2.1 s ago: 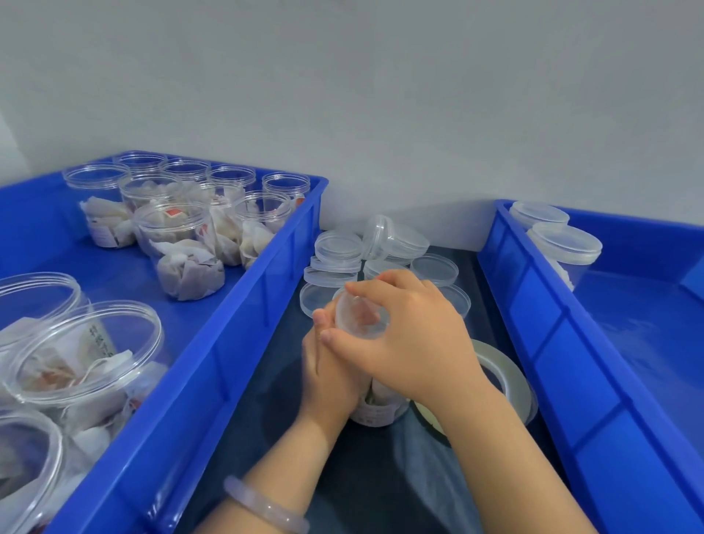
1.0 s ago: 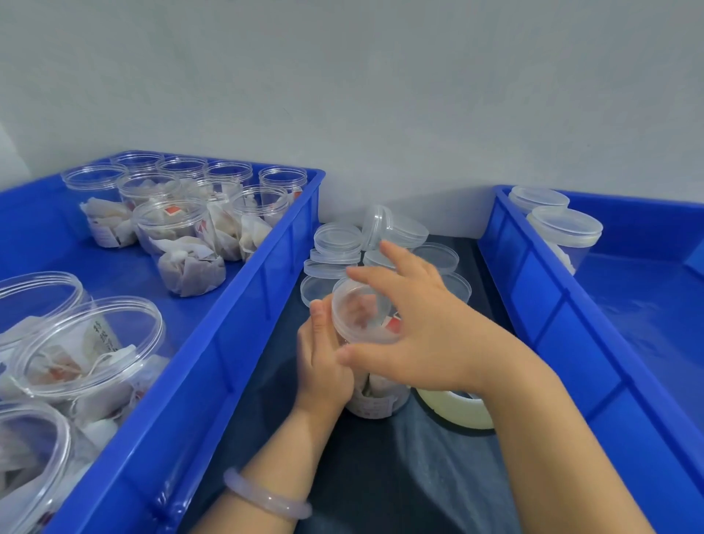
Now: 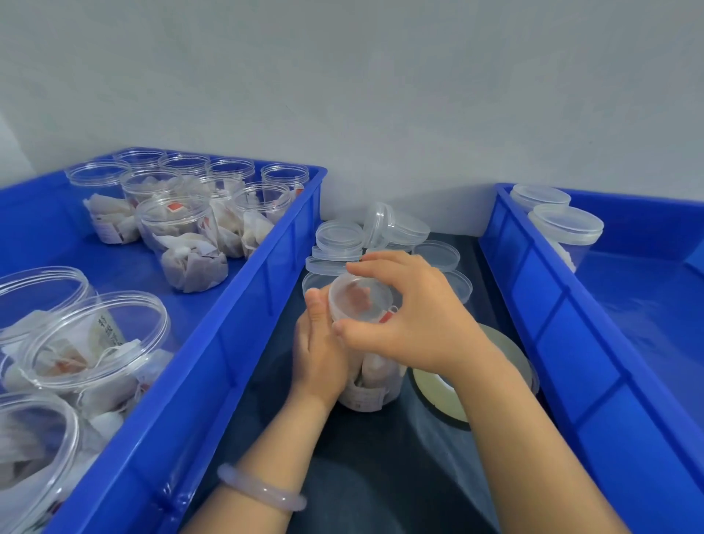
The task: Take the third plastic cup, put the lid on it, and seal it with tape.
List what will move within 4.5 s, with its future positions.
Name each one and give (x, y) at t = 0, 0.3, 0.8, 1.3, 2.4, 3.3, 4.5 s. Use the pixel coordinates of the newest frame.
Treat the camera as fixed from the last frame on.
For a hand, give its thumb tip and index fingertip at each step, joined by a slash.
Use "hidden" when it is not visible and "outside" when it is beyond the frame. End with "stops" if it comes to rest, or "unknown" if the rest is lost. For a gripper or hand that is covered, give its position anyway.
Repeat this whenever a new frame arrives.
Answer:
clear plastic cup with tea bags: (370, 361) (371, 359) (350, 330) (356, 329) (358, 323) stops
translucent plastic lid: (367, 299) (370, 299) (349, 278) (357, 278) (355, 287) stops
roll of clear yellowish tape: (473, 374) (473, 374) (465, 374) (459, 293) (434, 358) stops
left hand: (315, 282)/(374, 286) (405, 364)/(376, 285) (396, 343)/(325, 267) (395, 336)/(342, 270) (398, 360)/(401, 346) (398, 361)/(409, 346) (383, 355)/(385, 359)
right hand: (330, 323)/(335, 259) (338, 321)/(348, 262) (398, 343)/(428, 325) (443, 323)/(463, 278) (404, 377)/(407, 333) (401, 383)/(394, 350) (401, 381)/(401, 345)

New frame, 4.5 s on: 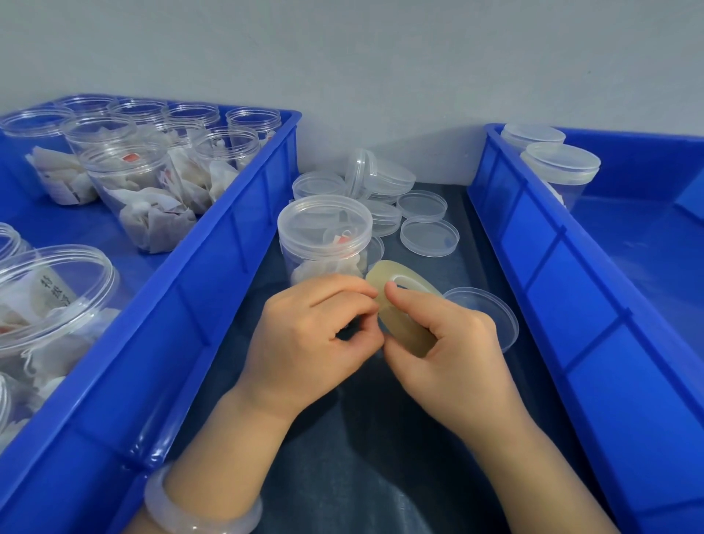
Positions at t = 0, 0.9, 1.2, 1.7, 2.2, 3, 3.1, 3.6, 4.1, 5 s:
roll of clear yellowish tape: (409, 305) (404, 308) (405, 307) (406, 306) (407, 303) (411, 295) (412, 292) (417, 290) (408, 302) (402, 308)
left hand: (362, 304)/(364, 308) (376, 314)/(378, 286) (368, 305)/(374, 292) (360, 291)/(362, 294) (375, 304)/(374, 301) (371, 291)/(375, 293) (374, 290)/(381, 286) (375, 307)/(393, 308) (374, 315)/(382, 328) (361, 309)/(363, 326)
right hand: (382, 329)/(381, 293) (381, 338)/(374, 293) (382, 337)/(375, 290) (382, 333)/(378, 281) (389, 315)/(379, 291) (389, 311)/(387, 281) (389, 310)/(397, 274) (394, 309)/(406, 274) (387, 323)/(389, 290) (381, 330)/(387, 300)

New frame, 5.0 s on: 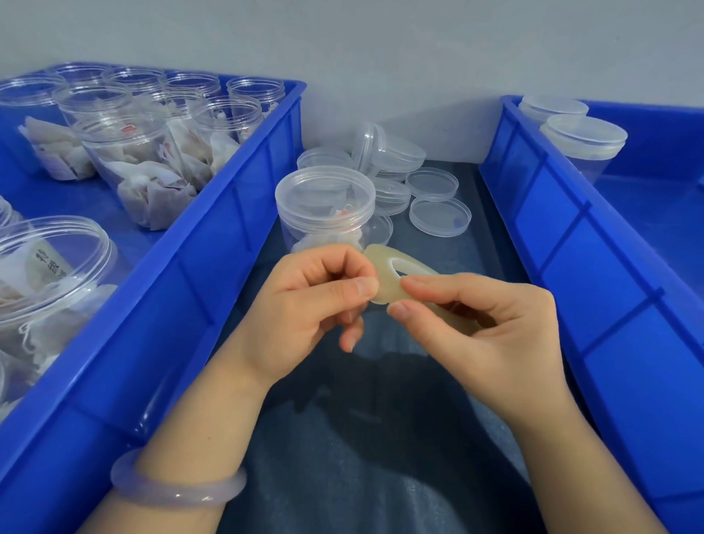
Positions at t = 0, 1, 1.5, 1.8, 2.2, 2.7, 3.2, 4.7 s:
left hand: (374, 286)/(376, 304) (347, 232)/(348, 271) (390, 284)/(406, 292) (395, 290)/(404, 292) (382, 309)/(387, 315) (386, 289)/(402, 298) (403, 307)/(411, 317) (396, 301)/(405, 300)
right hand: (395, 309)/(401, 277) (429, 282)/(414, 285) (398, 302)/(411, 287) (391, 303)/(407, 291) (389, 309)/(399, 299) (401, 305)/(407, 301) (408, 312)/(407, 314) (404, 301)/(400, 297)

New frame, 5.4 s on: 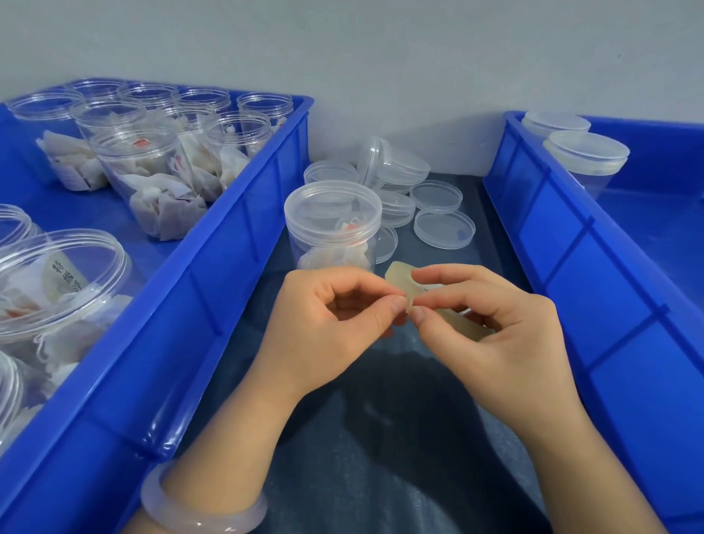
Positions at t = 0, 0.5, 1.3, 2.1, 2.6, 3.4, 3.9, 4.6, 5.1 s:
roll of clear yellowish tape: (435, 301) (435, 301) (436, 298) (432, 301) (436, 299) (432, 285) (429, 285) (420, 292) (420, 298)
left hand: (402, 302)/(414, 301) (404, 303)/(416, 300) (404, 310)/(419, 303) (394, 311)/(396, 313) (402, 293)/(410, 272) (392, 273)/(396, 260) (411, 288)/(409, 279) (409, 291)/(423, 295) (397, 306)/(420, 302)
right hand: (411, 315)/(405, 312) (408, 315)/(406, 312) (411, 313)/(409, 313) (398, 317)/(400, 317) (426, 312)/(405, 311) (405, 305)/(414, 266) (423, 304)/(415, 263) (414, 312)/(405, 269) (406, 315)/(398, 275)

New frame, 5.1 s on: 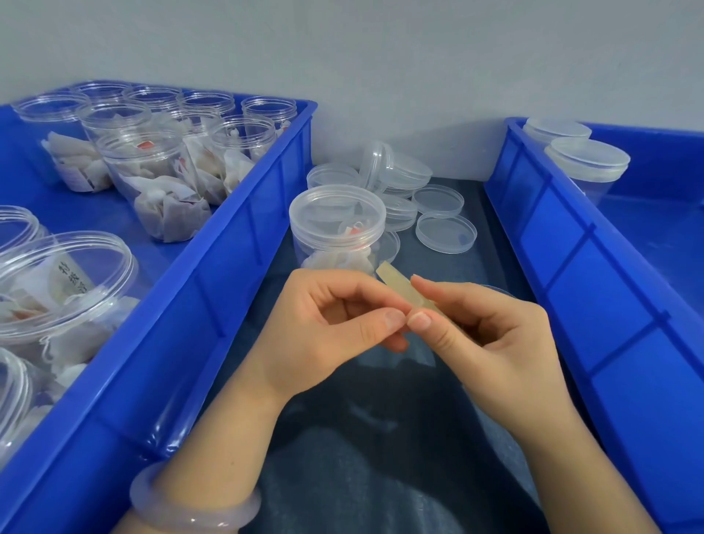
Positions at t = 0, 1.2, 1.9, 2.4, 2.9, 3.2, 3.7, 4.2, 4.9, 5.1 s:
clear plastic cup with tea bags: (339, 255) (339, 255) (339, 255) (339, 255) (339, 255) (339, 255) (339, 255) (339, 255) (338, 268) (346, 290)
translucent plastic lid: (338, 214) (338, 214) (338, 214) (338, 214) (338, 214) (338, 214) (338, 214) (338, 214) (337, 213) (348, 226)
roll of clear yellowish tape: (425, 302) (427, 317) (422, 307) (431, 294) (448, 275) (421, 300) (417, 335) (416, 359) (457, 241) (443, 271)
left hand: (402, 309)/(424, 306) (395, 325)/(401, 331) (412, 303)/(416, 287) (367, 263)/(374, 251) (412, 298)/(417, 263) (397, 292)/(409, 262) (422, 304)/(410, 259) (415, 310)/(405, 292) (371, 259)/(342, 211) (362, 261)/(340, 209)
right hand: (411, 319)/(402, 279) (413, 337)/(398, 297) (428, 302)/(404, 285) (410, 322)/(407, 280) (404, 335)/(438, 244) (388, 337)/(390, 287) (424, 290)/(423, 280) (439, 297)/(421, 275) (438, 231)/(429, 241) (418, 273)/(403, 276)

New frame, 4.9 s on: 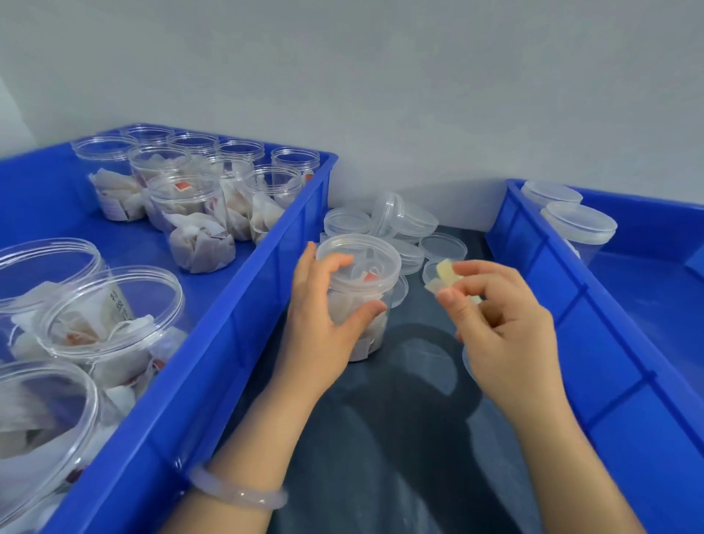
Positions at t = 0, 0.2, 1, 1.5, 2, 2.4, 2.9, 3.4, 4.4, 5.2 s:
clear plastic cup with tea bags: (356, 310) (365, 332) (387, 363) (380, 365) (367, 377) (368, 378) (369, 385) (374, 373) (376, 365) (356, 339)
translucent plastic lid: (359, 261) (370, 276) (396, 303) (382, 302) (362, 299) (364, 300) (372, 311) (372, 300) (387, 300) (349, 283)
roll of clear yellowish tape: (466, 297) (453, 321) (470, 335) (467, 333) (447, 321) (468, 314) (457, 326) (466, 334) (460, 331) (437, 326)
left hand: (386, 304)/(364, 261) (381, 308)/(364, 260) (431, 342)/(387, 286) (415, 355)/(366, 297) (371, 325)/(348, 291) (368, 327)/(348, 293) (378, 342)/(359, 298) (401, 346)/(364, 275) (402, 343)/(349, 272) (409, 333)/(316, 241)
right hand: (451, 288)/(442, 294) (431, 321)/(417, 322) (421, 341)/(416, 347) (400, 342)/(447, 331) (430, 324)/(429, 291) (445, 312)/(450, 300) (441, 323)/(439, 310) (441, 319)/(448, 319) (443, 333)/(429, 292) (411, 353)/(417, 279)

